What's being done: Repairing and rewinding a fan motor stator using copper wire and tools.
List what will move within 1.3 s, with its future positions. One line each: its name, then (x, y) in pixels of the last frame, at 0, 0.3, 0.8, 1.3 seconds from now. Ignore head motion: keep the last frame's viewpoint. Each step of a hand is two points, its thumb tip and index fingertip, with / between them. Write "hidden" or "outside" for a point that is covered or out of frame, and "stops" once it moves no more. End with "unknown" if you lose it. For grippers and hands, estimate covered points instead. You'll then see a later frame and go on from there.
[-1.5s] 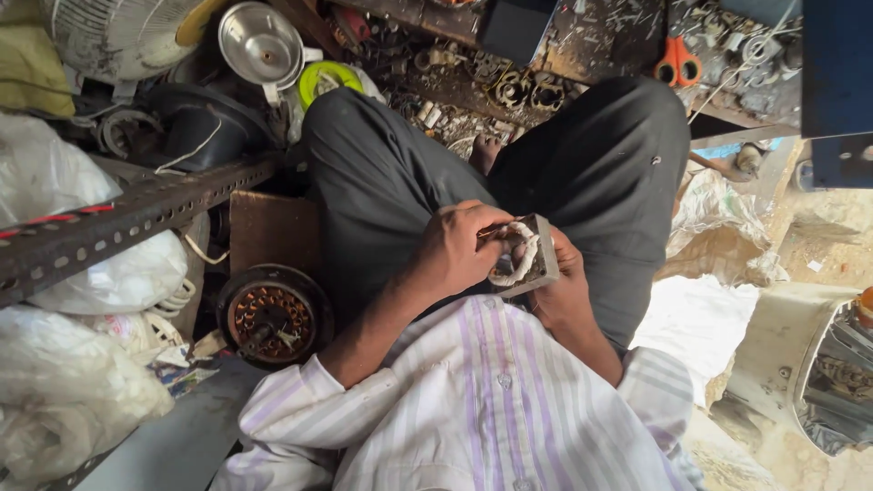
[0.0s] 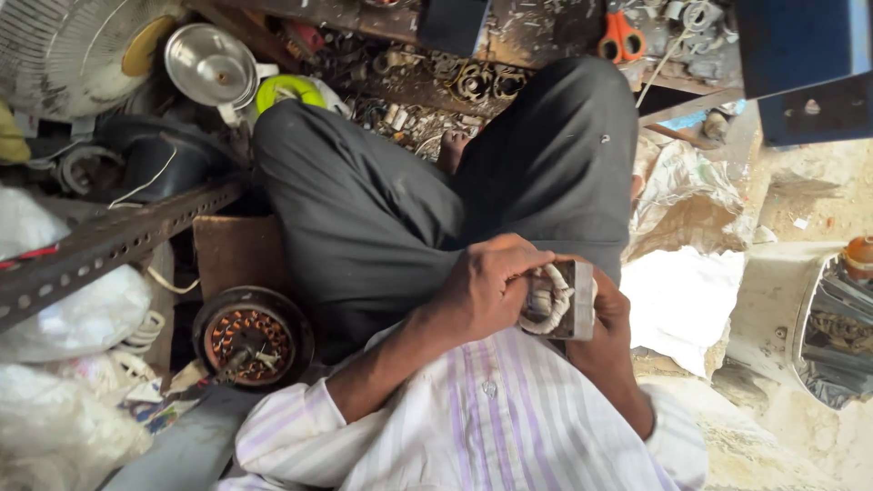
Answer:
square metal stator with white-wrapped windings: (557, 299) (579, 284) (594, 289) (634, 164)
left hand: (522, 271)/(548, 253) (559, 266)/(569, 251) (454, 228)/(455, 200) (586, 232)/(613, 70)
right hand: (553, 291)/(550, 262) (583, 281)/(578, 262) (594, 281)/(583, 258) (648, 163)/(641, 118)

